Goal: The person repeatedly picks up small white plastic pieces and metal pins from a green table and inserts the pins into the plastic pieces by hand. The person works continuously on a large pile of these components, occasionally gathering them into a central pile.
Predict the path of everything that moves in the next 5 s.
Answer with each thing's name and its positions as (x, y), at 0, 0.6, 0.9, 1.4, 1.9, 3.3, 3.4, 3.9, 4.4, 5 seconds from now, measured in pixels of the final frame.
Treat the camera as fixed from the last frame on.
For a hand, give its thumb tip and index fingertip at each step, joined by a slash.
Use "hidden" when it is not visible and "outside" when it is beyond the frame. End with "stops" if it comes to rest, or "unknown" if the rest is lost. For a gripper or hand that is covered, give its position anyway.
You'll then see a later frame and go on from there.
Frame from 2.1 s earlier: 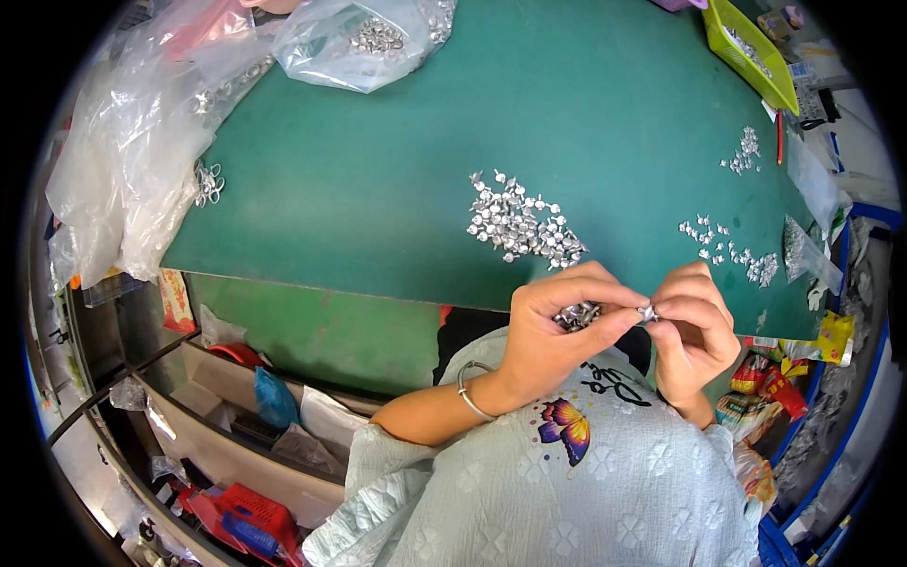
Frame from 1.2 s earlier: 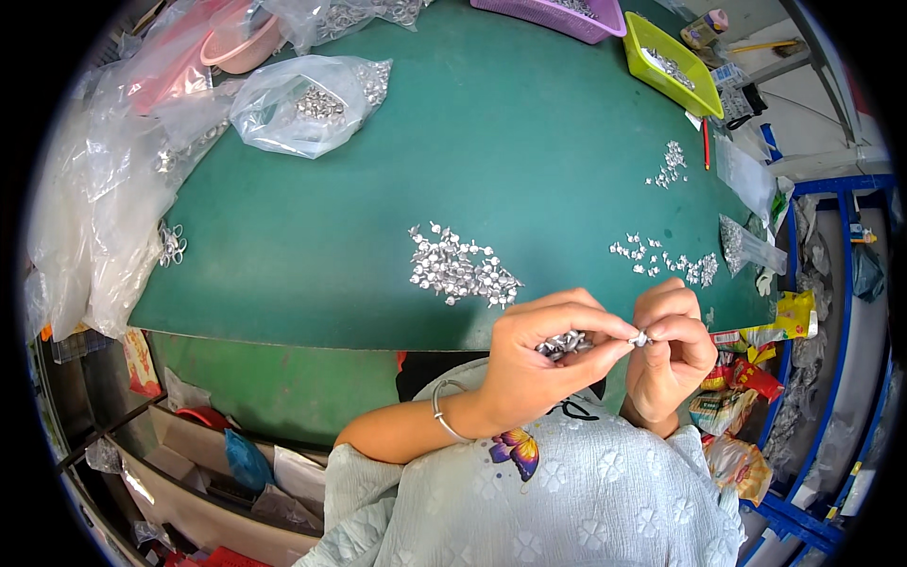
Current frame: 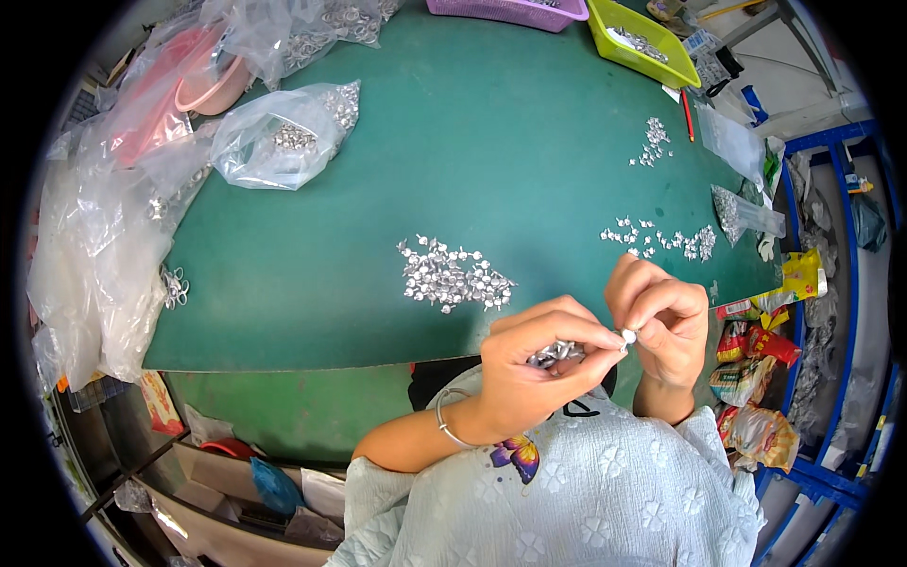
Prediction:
handful of small silver pieces: (556, 354) (556, 352) (556, 352) (555, 347) (484, 355) hidden hidden hidden (437, 339) (444, 342)
left hand: (610, 347)/(616, 336) (609, 344)/(614, 335) (610, 345)/(615, 336) (605, 341)/(608, 331) (490, 336)/(493, 341) (431, 330)/(462, 353) (433, 331)/(462, 354) (434, 326)/(461, 339) (470, 320)/(459, 299) (482, 323)/(470, 304)
right hand: (641, 337)/(624, 325) (641, 343)/(628, 326) (643, 344)/(628, 327) (634, 340)/(625, 326) (525, 280)/(524, 268) (510, 263)/(506, 251) (489, 267)/(484, 253) (471, 253)/(469, 246) (473, 300)/(464, 299) (487, 308)/(473, 292)

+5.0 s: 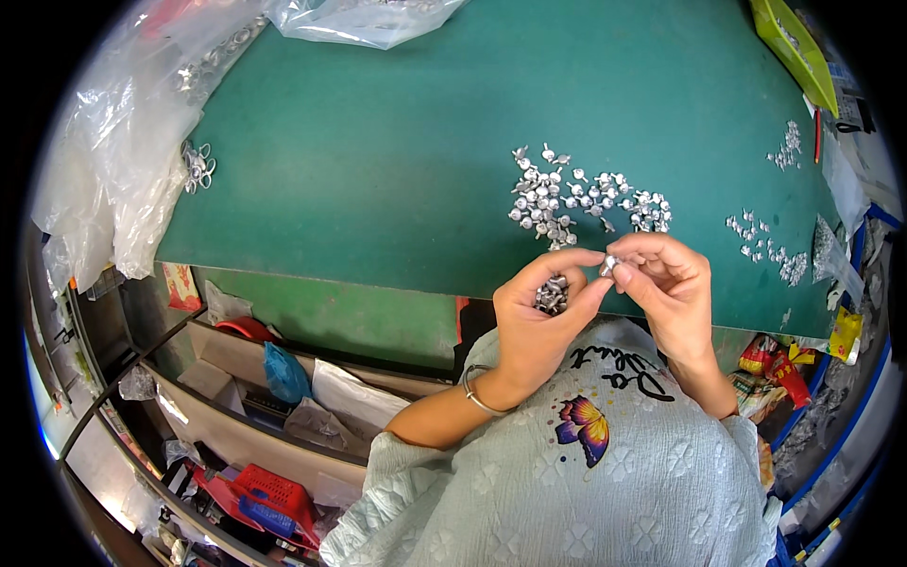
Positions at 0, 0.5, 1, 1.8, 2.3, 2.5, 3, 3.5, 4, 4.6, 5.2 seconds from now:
handful of small silver pieces: (551, 295) (550, 297) (526, 285) (520, 301) (523, 299) (527, 294) (562, 297) (561, 299) (569, 305) (602, 306) (635, 308)
small silver piece with pin: (608, 265) (603, 278) (558, 291) hidden hidden hidden hidden hidden hidden hidden hidden
left hand: (602, 284)/(598, 259) (589, 282)/(591, 270) (544, 281)/(546, 284) (548, 276)/(569, 291) (549, 272)/(560, 254) (554, 269)/(563, 248) (593, 281)/(597, 260) (594, 282)/(600, 270) (603, 290)/(610, 276) (602, 277)/(603, 244) (668, 311)/(670, 302)
right hand: (618, 271)/(610, 247) (605, 288)/(609, 276) (578, 269)/(585, 260) (657, 223)/(661, 212) (600, 300)/(597, 265) (637, 278)/(639, 259) (642, 200)/(642, 184) (628, 195)/(633, 187) (748, 231)/(753, 231) (676, 265)/(682, 255) (679, 311)/(692, 298)

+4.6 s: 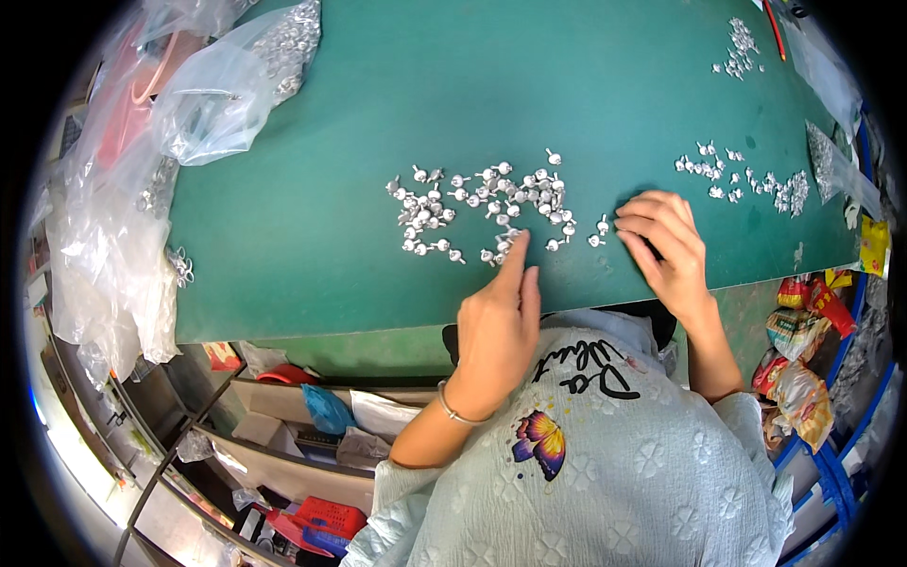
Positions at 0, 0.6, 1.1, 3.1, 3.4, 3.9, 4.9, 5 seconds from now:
handful of small silver pieces: (535, 308) (572, 302) (582, 310) (626, 351) (625, 352) (621, 352) (587, 307) (590, 308)
small silver piece with pin: hidden (624, 285) (633, 304) (695, 345) (695, 345) (694, 343) hidden hidden
left hand: (531, 275)/(524, 240) (614, 297)/(619, 283) (627, 309)/(630, 295) (676, 347)/(683, 337) (675, 350)/(681, 339) (673, 348)/(678, 337) (622, 286)/(634, 304) (628, 295)/(634, 287)
right hand: (625, 235)/(626, 223) (630, 293)/(638, 276) (639, 311)/(653, 288) (712, 353)/(720, 336) (711, 355)/(720, 339) (706, 345)/(717, 336) (659, 233)/(664, 221) (663, 237)/(669, 226)

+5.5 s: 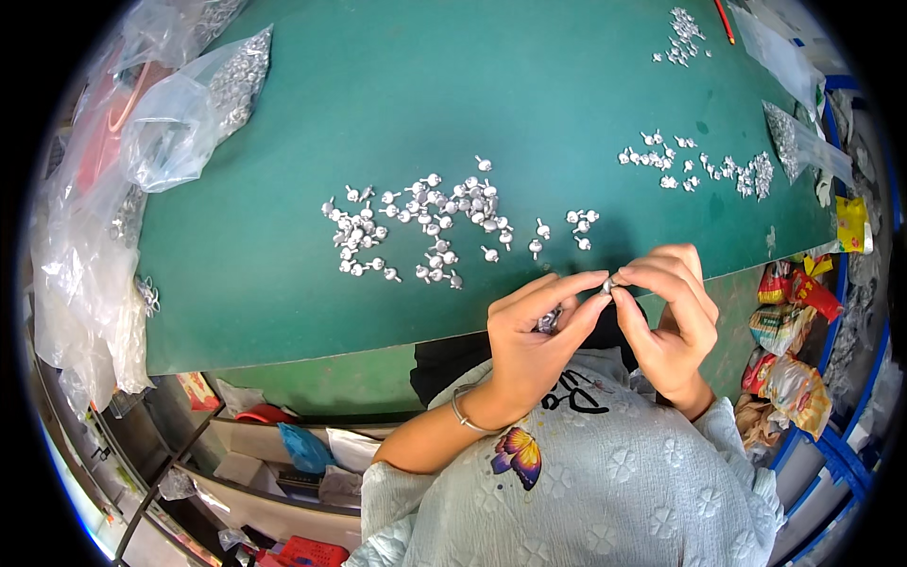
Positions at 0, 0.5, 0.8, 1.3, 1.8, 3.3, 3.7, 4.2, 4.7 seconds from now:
handful of small silver pieces: (548, 320) (556, 313) (561, 340) (541, 294) (546, 310) (542, 304) (547, 309) (549, 314) (551, 316)
small silver piece with pin: (608, 285) (614, 291) (596, 316) hidden hidden hidden hidden hidden hidden
small silver piece with pin: (591, 215) (591, 215) (591, 215) (602, 258) (608, 287) hidden hidden hidden hidden
small silver piece with pin: (582, 225) (582, 225) (582, 225) (582, 225) (582, 225) (594, 278) (601, 291) (608, 297) (610, 299)
left hand: (595, 298)/(599, 273) (604, 305)/(608, 285) (586, 303)/(591, 317) (580, 280)/(587, 267) (598, 300)/(601, 276) (594, 297)/(592, 268) (598, 305)/(600, 280) (604, 311)/(605, 284) (607, 314)/(610, 283)
right hand: (617, 288)/(627, 270) (617, 300)/(632, 284) (612, 265)/(622, 247) (609, 259)/(615, 228) (616, 293)/(631, 276) (605, 282)/(616, 264) (612, 294)/(625, 280) (615, 302)/(628, 285) (617, 304)/(634, 289)

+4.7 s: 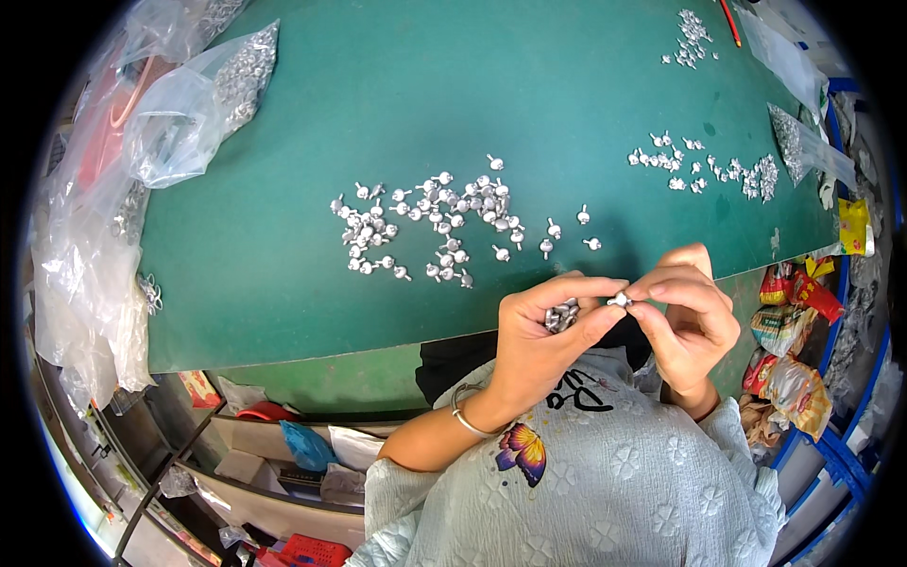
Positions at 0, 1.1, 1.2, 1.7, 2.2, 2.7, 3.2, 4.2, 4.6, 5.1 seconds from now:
handful of small silver pieces: (561, 316) (531, 315) (531, 314) (529, 313) (529, 314) (532, 326) (514, 318) (522, 304) (522, 307) (524, 315)
small silver piece with pin: (621, 299) (645, 182) (645, 182) (645, 182) (645, 182) (645, 182) hidden hidden hidden hidden
small silver piece with pin: (584, 215) (583, 216) (581, 213) (574, 209) (585, 286) (590, 301) (636, 186) hidden hidden hidden
small silver piece with pin: (594, 244) (594, 244) (594, 244) (594, 244) (594, 244) (594, 244) (594, 244) (576, 292) (582, 303) (588, 300)
left hand: (617, 314)/(620, 283) (572, 302)/(577, 286) (571, 302)/(578, 287) (569, 300)/(576, 285) (581, 304)/(578, 271) (584, 313)/(587, 287) (561, 297)/(564, 275) (561, 285)/(577, 294) (566, 297)/(575, 287) (571, 302)/(577, 283)
right hand: (627, 304)/(645, 290) (591, 230)/(599, 206) (589, 226)/(597, 205) (583, 222)/(588, 200) (597, 286)/(607, 258) (603, 304)/(617, 279) (642, 194)/(652, 182) (589, 301)/(588, 274) (589, 311)/(602, 278) (593, 305)/(597, 293)

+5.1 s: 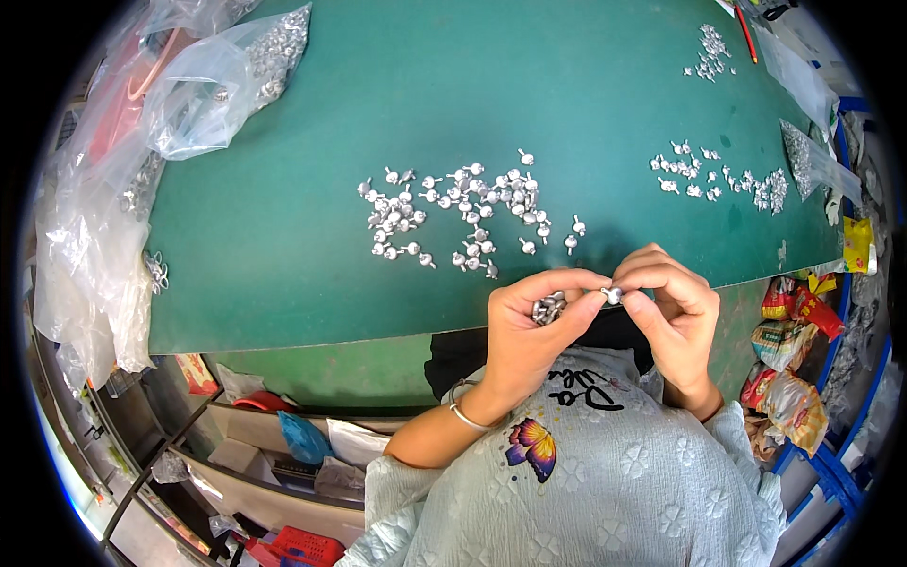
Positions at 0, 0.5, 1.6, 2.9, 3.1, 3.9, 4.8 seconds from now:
handful of small silver pieces: (548, 308) (551, 311) (588, 327) (508, 309) (516, 305) (482, 313) (538, 334)
small silver piece with pin: (612, 295) (618, 297) (673, 315) hidden hidden hidden hidden
small silver piece with pin: (578, 227) (578, 227) (578, 227) (578, 226) (588, 239) (563, 289) (591, 299)
left hand: (595, 297)/(601, 279) (600, 301)/(606, 286) (649, 323)/(658, 307) (547, 288)/(548, 270) (557, 284)/(557, 260) (514, 285)/(516, 268) (585, 313)/(583, 292)
right hand: (617, 300)/(620, 289) (619, 308)/(628, 285) (671, 318)/(682, 300) (585, 237)/(595, 222) (599, 245)/(605, 237) (573, 288)/(580, 277) (592, 292)/(601, 285)

